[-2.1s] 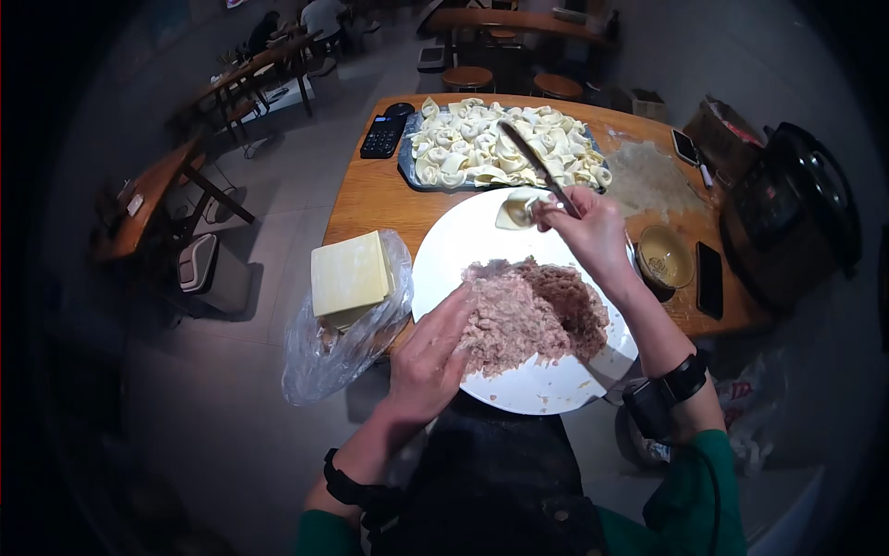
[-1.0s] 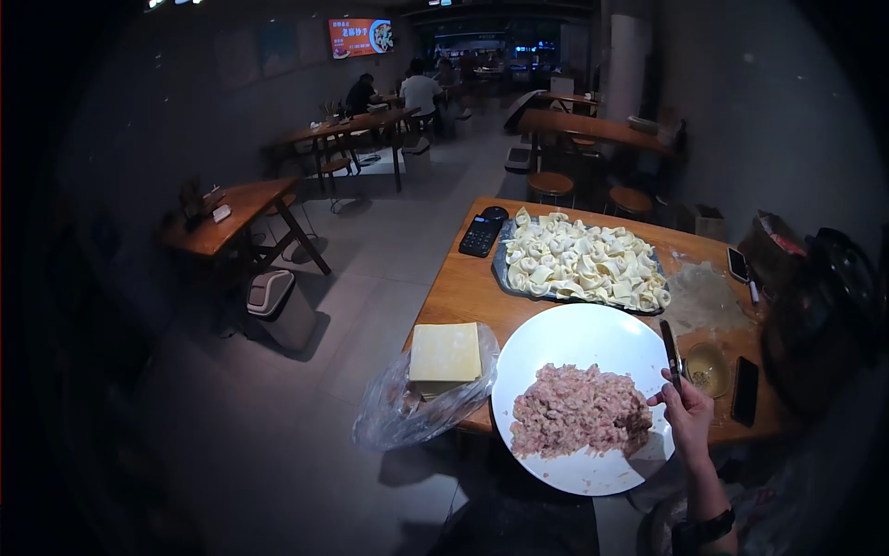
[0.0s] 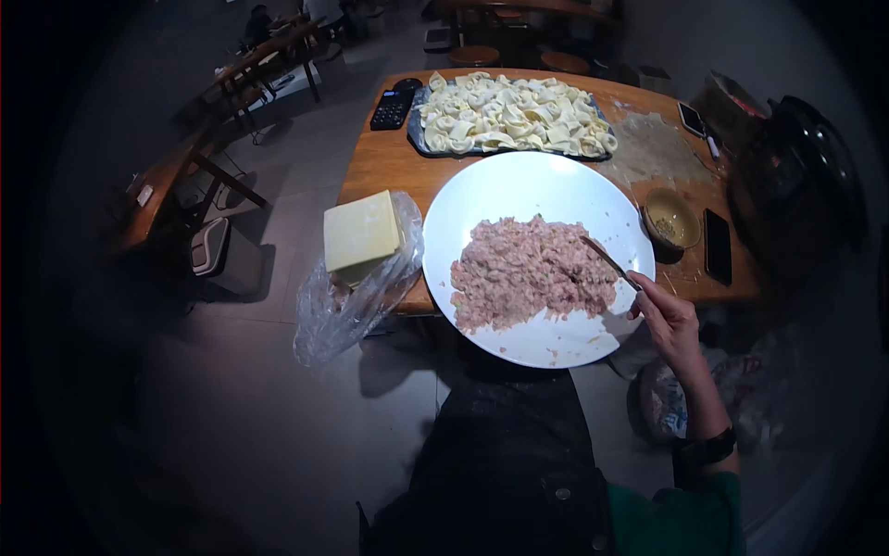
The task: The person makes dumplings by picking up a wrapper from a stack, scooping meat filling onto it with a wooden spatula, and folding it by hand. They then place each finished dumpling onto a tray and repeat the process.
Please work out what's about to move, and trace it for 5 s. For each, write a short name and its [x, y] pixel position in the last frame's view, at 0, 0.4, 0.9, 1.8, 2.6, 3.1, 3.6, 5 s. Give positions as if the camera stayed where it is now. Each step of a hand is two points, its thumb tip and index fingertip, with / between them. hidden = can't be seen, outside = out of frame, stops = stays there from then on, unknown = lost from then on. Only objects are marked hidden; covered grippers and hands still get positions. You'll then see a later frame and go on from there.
wooden spatula: [613, 263] [582, 306] [589, 297] [628, 295] [536, 303] [523, 326] [570, 319] [579, 317]
right hand: [641, 299]/[632, 274] [621, 333]/[601, 313] [612, 319]/[595, 295] [657, 331]/[644, 310] [574, 314]/[542, 299] [583, 346]/[547, 325] [621, 350]/[593, 331] [613, 344]/[606, 331]

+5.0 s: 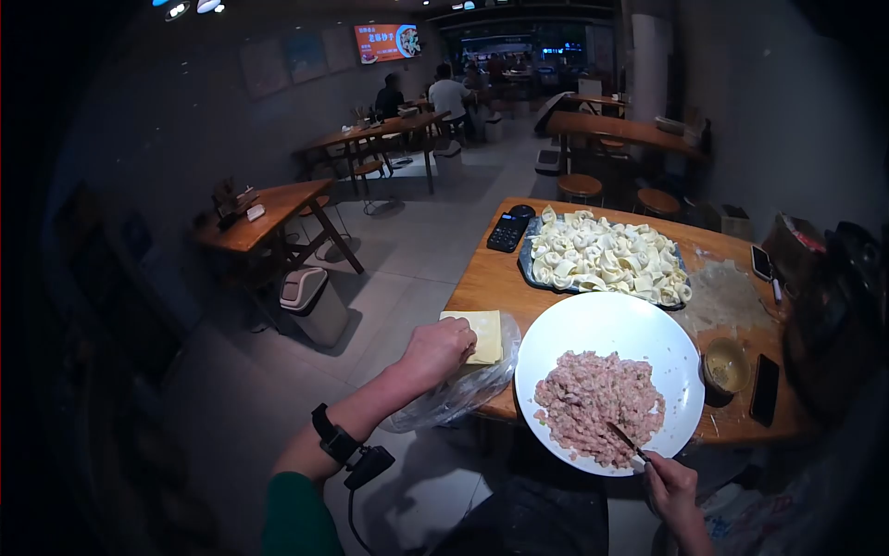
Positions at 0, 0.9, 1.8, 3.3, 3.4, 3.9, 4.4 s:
wooden spatula: [629, 442] [556, 465] [618, 477] [600, 473] [601, 463] [589, 477] [608, 454]
pale yellow dumpling wrapper: [475, 335] [529, 481] [513, 493] [551, 482] [549, 481] [530, 471] [544, 435]
left hand: [468, 348]/[468, 345] [514, 466]/[534, 459] [501, 481]/[526, 480] [531, 464]/[560, 461] [533, 462]/[562, 459] [512, 456]/[543, 450] [508, 411]/[551, 388]
right hand: [651, 468]/[648, 456] [589, 481]/[582, 494] [638, 507]/[632, 485] [627, 507]/[616, 483] [630, 496]/[620, 471] [616, 501]/[606, 483] [609, 467]/[587, 447]

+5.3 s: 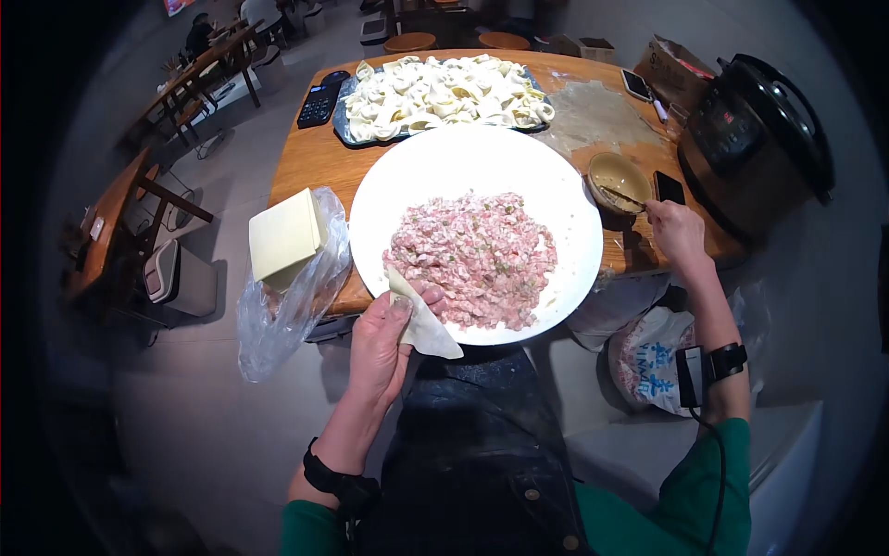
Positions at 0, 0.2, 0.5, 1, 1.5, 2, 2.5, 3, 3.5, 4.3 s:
wooden spatula: [626, 197] [595, 184] [485, 266] [498, 265] [422, 301] [463, 171] [524, 299] [542, 330] [532, 328] [466, 363]
pale yellow dumpling wrapper: [424, 320] [422, 327] [433, 321] [429, 310] [444, 283] hidden hidden hidden hidden hidden
pale yellow dumpling wrapper: [285, 234] [285, 234] [285, 234] [285, 234] [285, 234] [286, 228] [240, 193] [389, 379] [477, 370] [440, 357]
left hand: [403, 298]/[418, 283] [417, 304]/[430, 290] [425, 300]/[435, 279] [399, 295]/[407, 267] [413, 309]/[419, 271] [285, 248]/[281, 243] [211, 204]/[226, 196] [367, 360]/[390, 348] [454, 347]/[484, 336] [398, 349]/[435, 325]
right hand: [655, 212]/[652, 211] [616, 215]/[613, 220] [516, 301]/[514, 305] [462, 314]/[463, 290] [450, 270]/[468, 270] [493, 213]/[481, 200] [573, 333]/[557, 309] [591, 358]/[570, 336] [583, 356]/[563, 332] [511, 383]/[492, 348]

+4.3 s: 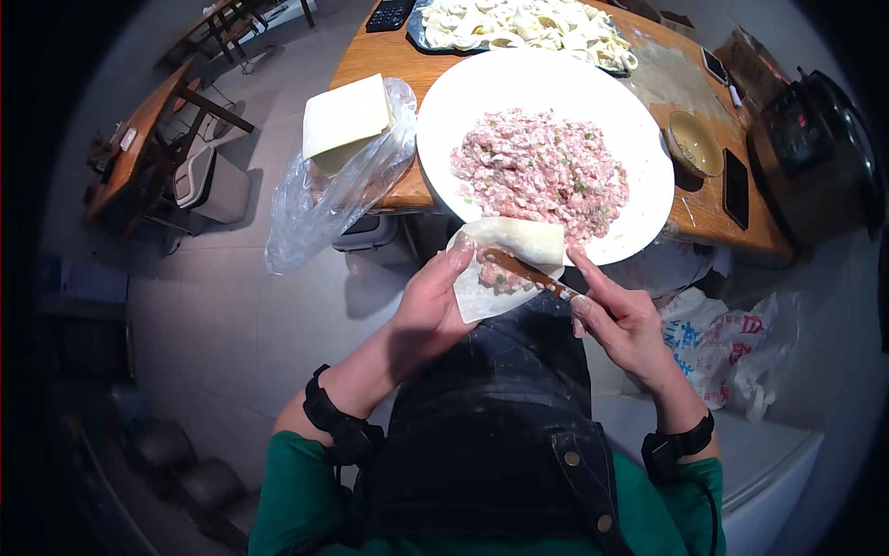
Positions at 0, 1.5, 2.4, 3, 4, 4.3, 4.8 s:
wooden spatula: [532, 275] [553, 203] [478, 216] [568, 42] [566, 234] [559, 246] [547, 265]
pale yellow dumpling wrapper: [503, 264] [522, 231] [512, 231] hidden hidden hidden hidden
pale yellow dumpling wrapper: [346, 115] [346, 115] [346, 115] [351, 108] [426, 268] [491, 293] [491, 286]
left hand: [464, 242]/[506, 226] [518, 203]/[532, 191] [501, 220]/[509, 192] [348, 124]/[349, 113] [397, 244]/[423, 234] [465, 262]/[499, 255] [466, 246]/[508, 244]
right hand: [575, 307]/[564, 262] [612, 225]/[605, 227] [544, 222]/[536, 194] [587, 85]/[582, 68] [615, 284]/[595, 247] [606, 289]/[581, 253] [596, 307]/[581, 278]

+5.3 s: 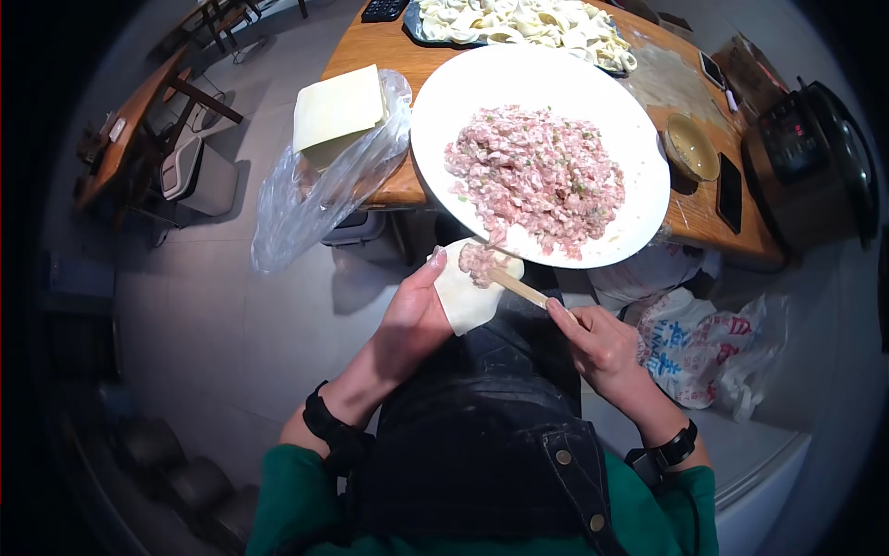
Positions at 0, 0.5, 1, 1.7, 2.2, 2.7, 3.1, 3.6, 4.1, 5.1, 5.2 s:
wooden spatula: [520, 288] [520, 278] [510, 294] [515, 241] [500, 255] [510, 239] [585, 240] [646, 193] [618, 161] [618, 184] [603, 185]
pale yellow dumpling wrapper: [474, 284] [451, 285] [457, 289] [455, 264] [456, 245] [466, 229] [465, 212] [446, 202] [499, 214] stops
left hand: [443, 247]/[487, 242] [421, 257]/[463, 249] [425, 259]/[467, 251] [414, 239]/[456, 228] [406, 213]/[456, 196] [409, 190]/[462, 172] [374, 167]/[460, 119] [424, 167]/[437, 148] [495, 201]/[511, 188] [455, 186]/[476, 160] [470, 191]/[490, 173]
right hand: [578, 330]/[551, 302] [569, 318]/[546, 290] [577, 328]/[551, 301] [580, 290]/[557, 260] [573, 297]/[549, 272] [566, 277]/[550, 233] [573, 254]/[542, 224] [669, 220]/[668, 203] [663, 188]/[655, 195] [534, 213]/[537, 189] [534, 212]/[536, 184]

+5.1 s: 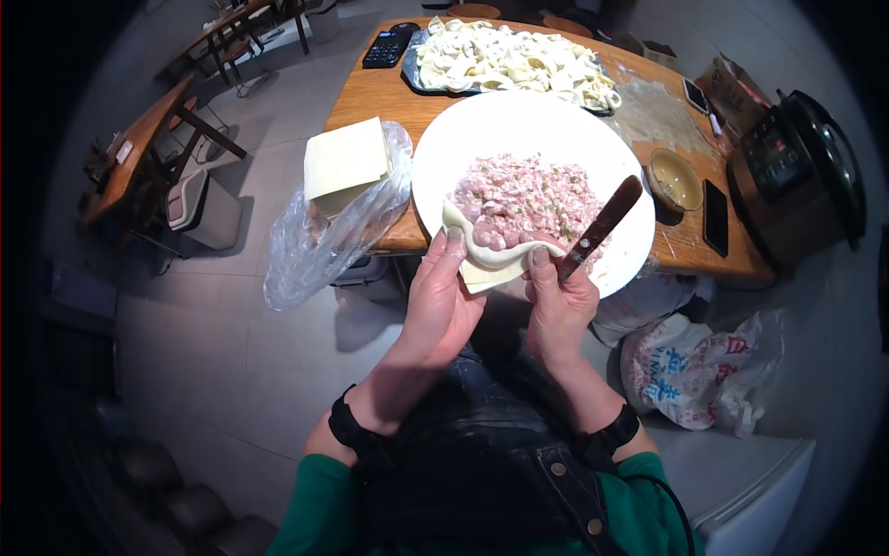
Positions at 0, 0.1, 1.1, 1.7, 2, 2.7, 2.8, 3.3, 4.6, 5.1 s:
wooden spatula: [599, 228] [585, 231] [567, 155] [578, 290] [590, 297] [570, 284] [568, 285] [552, 293] [540, 301] [681, 192]
pale yellow dumpling wrapper: [346, 158] [346, 158] [354, 150] [337, 214] [429, 320] [516, 325] [517, 325] [493, 323] [470, 264] [469, 257]
left hand: [454, 237]/[472, 213] [468, 241]/[485, 223] [348, 172]/[348, 164] [289, 202]/[326, 178] [402, 302]/[428, 290] [499, 297]/[524, 291] [500, 297]/[527, 291] [467, 295]/[502, 287] [422, 249]/[466, 207] [461, 230]/[470, 212]
right hand: [525, 259]/[527, 237] [524, 258]/[525, 233] [592, 199]/[580, 177] [620, 326]/[608, 300] [630, 337]/[617, 310] [618, 314]/[597, 290] [615, 321]/[593, 295] [597, 334]/[584, 306] [546, 322]/[520, 296] [704, 225]/[701, 214]

